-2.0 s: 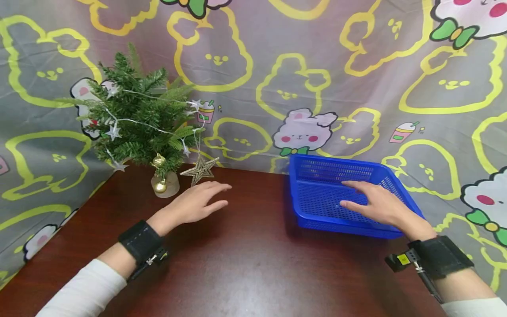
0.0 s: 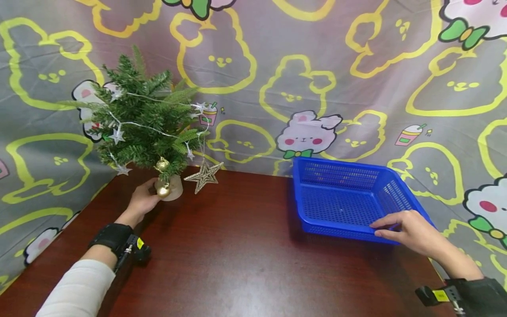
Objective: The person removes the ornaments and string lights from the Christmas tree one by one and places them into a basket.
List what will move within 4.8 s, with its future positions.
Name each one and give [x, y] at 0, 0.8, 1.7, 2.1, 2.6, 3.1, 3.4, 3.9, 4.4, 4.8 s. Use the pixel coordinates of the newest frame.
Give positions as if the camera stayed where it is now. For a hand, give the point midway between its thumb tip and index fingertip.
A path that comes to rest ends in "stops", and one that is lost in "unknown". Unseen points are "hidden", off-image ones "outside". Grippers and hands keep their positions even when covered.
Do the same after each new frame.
small artificial Christmas tree: [147, 126] [175, 130] [203, 134] [209, 136] [215, 137] [220, 138] [222, 138] [228, 139] stops
gold star ornament: [204, 176] [227, 184] [252, 191] [258, 200] [266, 200] [270, 200] [273, 204] [276, 202] [279, 207] [280, 205]
smooth gold ball ornament: [162, 191] [185, 200] [207, 209] [215, 212] [223, 218] [227, 220] [230, 222] [233, 220] stops
left hand: [162, 184] [184, 190] [203, 197] [210, 199] [215, 201] [220, 203] [222, 203] [226, 203] [229, 203] [222, 200]

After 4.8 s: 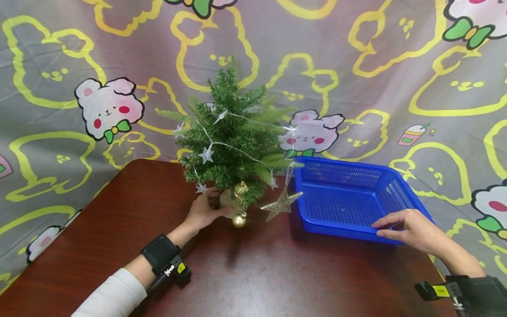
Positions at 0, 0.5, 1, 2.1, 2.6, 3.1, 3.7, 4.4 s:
left hand: [224, 199] [183, 173] [168, 157] [185, 167] [187, 169] stops
right hand: [375, 233] [356, 212] [312, 188] [283, 187] [284, 183] [285, 181] [286, 177] [294, 170]

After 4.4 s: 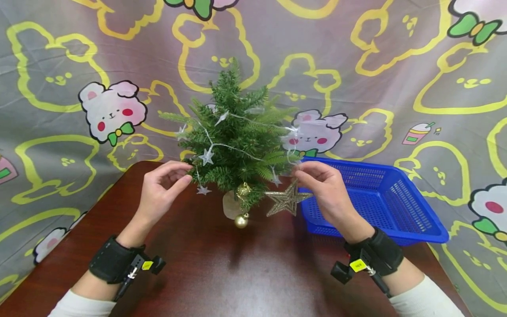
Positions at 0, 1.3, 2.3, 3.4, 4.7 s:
gold star ornament: [288, 200] [293, 194] [301, 198] [336, 181] [344, 207]
right hand: [297, 171] [307, 160] [314, 161] [346, 150] [350, 182]

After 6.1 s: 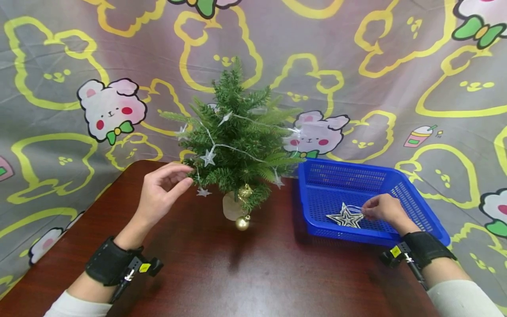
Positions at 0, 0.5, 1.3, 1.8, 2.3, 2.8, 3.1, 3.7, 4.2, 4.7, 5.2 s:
smooth gold ball ornament: [242, 224] [242, 224] [242, 224] [242, 224] [242, 224] [242, 224] [251, 221] [256, 222] [259, 222] [262, 222] [263, 220]
right hand: [363, 213] [366, 222] [367, 220] [355, 200] [299, 210] [258, 223] [258, 220] [259, 213] [260, 211] stops

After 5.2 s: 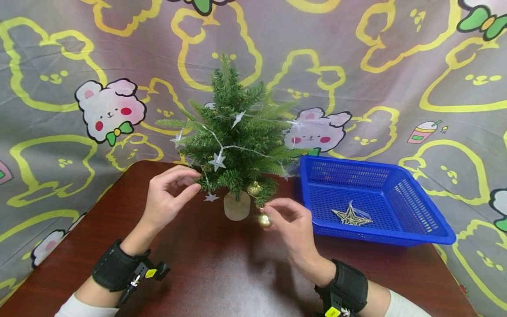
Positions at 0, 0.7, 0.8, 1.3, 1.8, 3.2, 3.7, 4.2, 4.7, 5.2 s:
smooth gold ball ornament: [265, 221] [266, 223] [266, 223] [265, 225] [266, 221] [256, 224] [256, 226] [251, 225] [252, 222] hidden
right hand: [264, 208] [264, 209] [264, 209] [262, 208] [263, 204] [248, 207] [246, 210] [243, 208] [246, 204] [243, 210]

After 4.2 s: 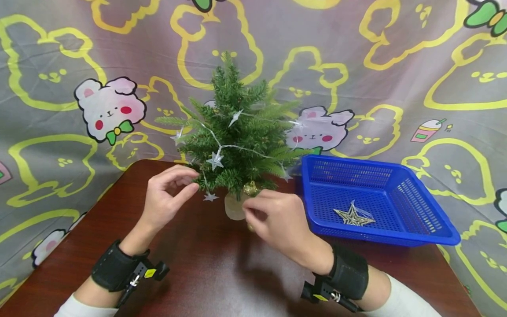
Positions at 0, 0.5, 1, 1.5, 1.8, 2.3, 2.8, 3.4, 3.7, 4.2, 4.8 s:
smooth gold ball ornament: [251, 226] [252, 223] hidden hidden hidden hidden hidden hidden hidden [272, 219] hidden
right hand: [243, 208] [246, 205] [243, 211] [240, 217] [245, 216] [244, 221] [245, 217] [248, 218] [252, 220] [260, 222] [259, 224]

